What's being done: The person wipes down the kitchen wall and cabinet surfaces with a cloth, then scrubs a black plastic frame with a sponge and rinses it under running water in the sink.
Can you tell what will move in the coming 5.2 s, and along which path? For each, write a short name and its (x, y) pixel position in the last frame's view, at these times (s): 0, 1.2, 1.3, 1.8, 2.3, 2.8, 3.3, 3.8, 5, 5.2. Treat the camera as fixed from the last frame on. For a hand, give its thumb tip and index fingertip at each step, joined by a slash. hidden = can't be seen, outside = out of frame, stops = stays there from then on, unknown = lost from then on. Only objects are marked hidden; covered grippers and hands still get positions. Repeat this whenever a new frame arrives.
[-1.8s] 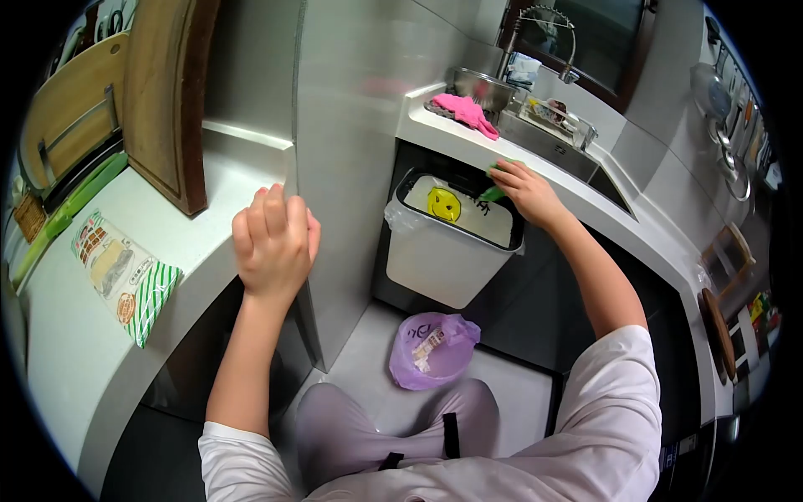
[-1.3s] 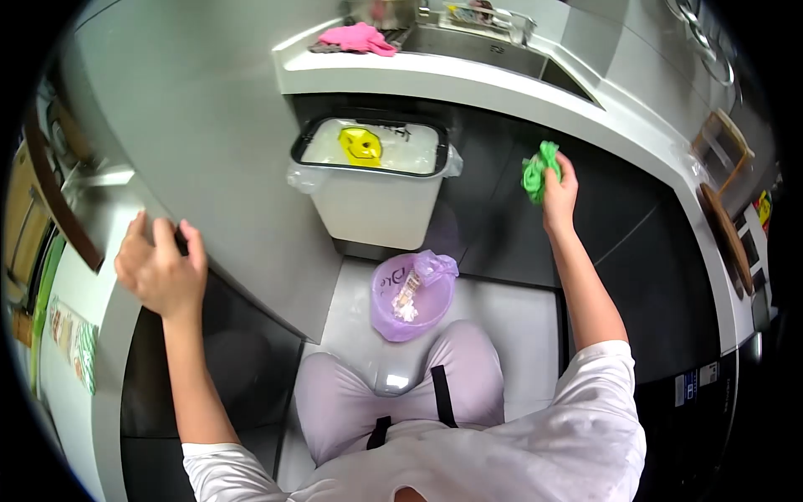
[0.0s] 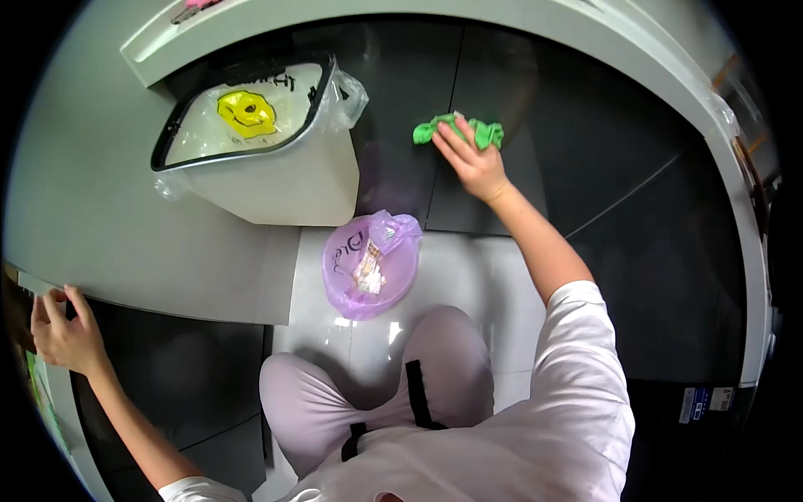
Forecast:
green cleaning cloth: (458, 131) (539, 157) (517, 198) (668, 138) (540, 121) (438, 182) (577, 192) (614, 184) (647, 173) (595, 219)
left hand: (58, 287)/(52, 296) (154, 154)/(138, 132) (301, 63)/(306, 20) (439, 16)/outside (439, 14)/outside (429, 6)/outside outside outside outside outside
right hand: (455, 153)/(437, 136) (519, 179)/(518, 154) (503, 216)/(505, 195) (660, 140)/(675, 128) (522, 140)/(520, 122) (430, 196)/(426, 185) (563, 192)/(580, 189) (600, 181)/(619, 182) (632, 160)/(654, 157) (579, 216)/(595, 218)

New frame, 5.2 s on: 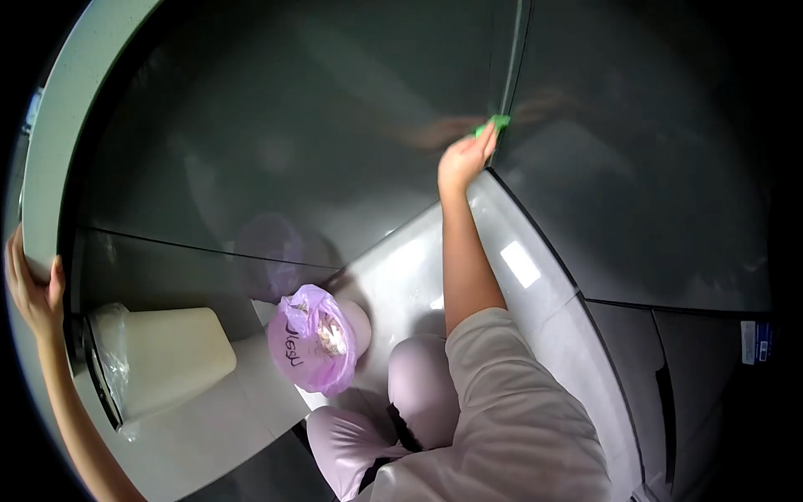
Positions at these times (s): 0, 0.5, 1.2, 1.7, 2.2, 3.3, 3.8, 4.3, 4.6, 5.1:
green cleaning cloth: (493, 125) (483, 149) (490, 130) (489, 136) (487, 140) (482, 27) (443, 219) outside (506, 28) (440, 224)
left hand: (49, 262)/(31, 251) (49, 247)/(23, 223) (56, 248)/(31, 219) (53, 248)/(27, 220) (55, 247)/(29, 221) (58, 249)/(32, 225) (52, 248)/(26, 222) (56, 252)/(24, 226) stops
right hand: (469, 139)/(492, 123) (465, 156)/(483, 142) (478, 141)/(484, 129) (481, 146)/(484, 135) (482, 151)/(484, 143) (465, 50)/(483, 18) (456, 205)/(457, 204) unknown

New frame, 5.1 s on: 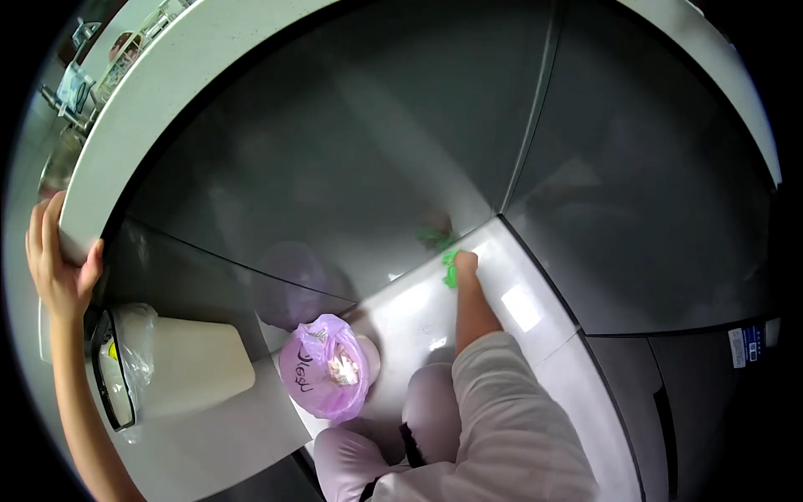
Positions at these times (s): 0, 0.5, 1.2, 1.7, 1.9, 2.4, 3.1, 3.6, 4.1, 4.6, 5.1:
green cleaning cloth: (452, 266) (509, 6) (474, 259) (460, 227) (414, 283) (299, 196) (269, 277) (177, 289) (316, 317) (164, 265) (272, 329)
small bin with purple liner: (327, 368) (327, 368) (327, 368) (327, 368) (327, 368) (327, 368) (327, 368) (327, 379) (343, 386) (335, 414) (313, 434)
left hand: (93, 238)/(60, 195) (96, 237)/(60, 194) (83, 236)/(56, 198) (62, 251)/(52, 233) (59, 251)/(53, 238) (74, 248)/(48, 226) (97, 261)/(56, 234) (318, 423)/(304, 425) (320, 427)/(311, 427) (303, 443)/(288, 436) (321, 481)/(307, 466)
right hand: (460, 254)/(460, 258) (476, 12)/outside (476, 251)/(474, 250) (440, 230)/(458, 221) (429, 271)/(423, 272) (296, 231)/(275, 225) (299, 300)/(266, 300) (202, 328)/(176, 317) (333, 332)/(330, 331) (195, 282)/(167, 291) (275, 346)/(271, 341)

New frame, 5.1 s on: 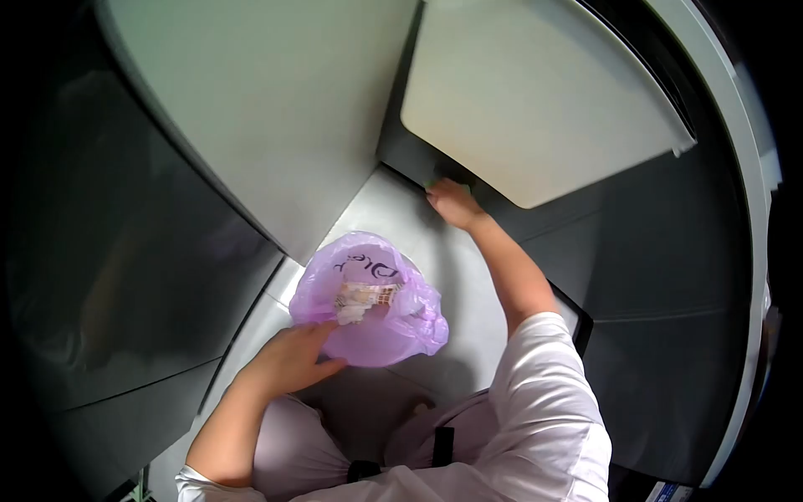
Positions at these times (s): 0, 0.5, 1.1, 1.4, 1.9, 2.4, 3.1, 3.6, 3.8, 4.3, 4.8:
green cleaning cloth: (449, 187) (421, 198) (613, 300) (664, 286) (749, 186) (749, 156) outside (645, 86) (721, 203) (745, 317) hidden
black rectangular plastic frame: (640, 63) (640, 63) (640, 63) (640, 63) (640, 63) (640, 63) (640, 63) (640, 63) (640, 63) (538, 51) (553, 58)
left hand: (342, 366)/(336, 327) (351, 373)/(345, 335) outside outside outside outside unknown
right hand: (430, 197)/(427, 189) (437, 196)/(431, 188) (673, 284)/(647, 273) (713, 291)/(698, 261) unknown

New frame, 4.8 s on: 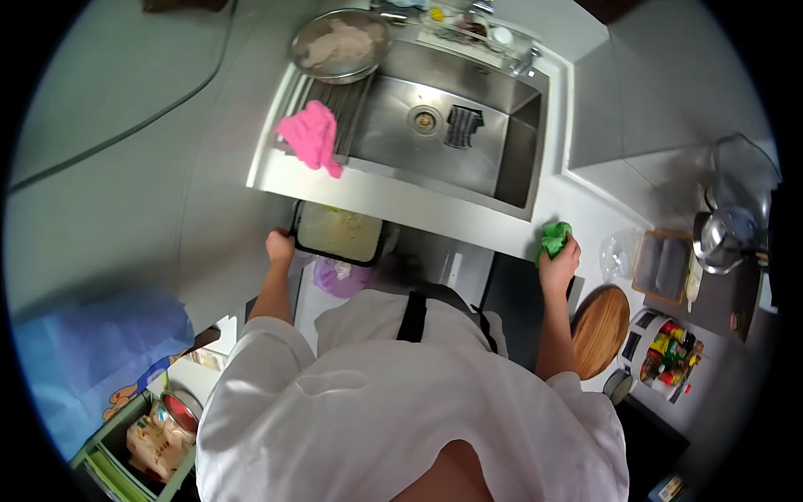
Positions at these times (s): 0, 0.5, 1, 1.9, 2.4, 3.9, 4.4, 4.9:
black rectangular plastic frame: (339, 232) (316, 259) (380, 203) (441, 127) (457, 109) (454, 106) (465, 98) (455, 109)
dark green scouring sponge: hidden hidden hidden hidden hidden (436, 110) (460, 80) (438, 120)
left hand: (289, 238)/(285, 235) (267, 276)/(261, 269) (303, 240)/(304, 226) (376, 118)/(388, 122) (399, 95)/(413, 95) (415, 95)/(424, 91) (409, 86)/(421, 86) (408, 90)/(418, 91)
right hand: (547, 253)/(568, 236) (381, 259)/(388, 252) (444, 163)/(429, 177) (481, 123)/(479, 107) (488, 104)/(488, 101) (440, 118)/(438, 111) (465, 78)/(460, 81) (446, 126)/(444, 122)

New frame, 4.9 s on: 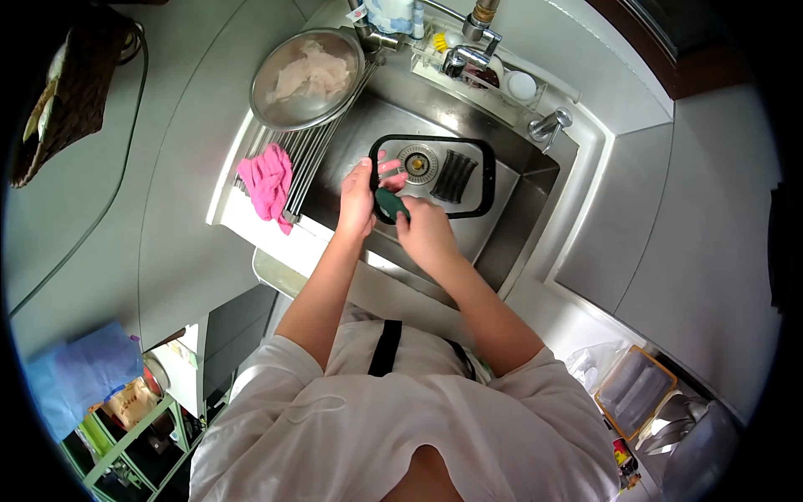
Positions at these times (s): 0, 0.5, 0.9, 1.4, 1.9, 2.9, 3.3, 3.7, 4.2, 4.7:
black rectangular plastic frame: (432, 178) (426, 193) (448, 197) (491, 197) (478, 201) (412, 172) (400, 166) (433, 189) (461, 163) (457, 164)
dark green scouring sponge: (391, 203) (445, 162) (489, 181) (530, 163) (510, 184) (406, 199) (424, 184) (448, 216) (408, 196) (404, 200)
left hand: (363, 158)/(384, 154) (372, 163)/(383, 167) (473, 152)/(481, 166) (523, 143)/(525, 159) (514, 153)/(517, 169) (398, 159)/(423, 169) (413, 163)/(438, 168) (370, 153)/(382, 185) (377, 149)/(391, 181) (377, 146)/(401, 173)
right hand: (399, 214)/(399, 206) (440, 160)/(452, 161) (509, 160)/(511, 161) (566, 105)/(557, 109) (563, 120)/(565, 126) (400, 208)/(410, 190) (416, 193)/(436, 161) (440, 206)/(442, 200) (400, 203)/(409, 186) (400, 204)/(404, 184)

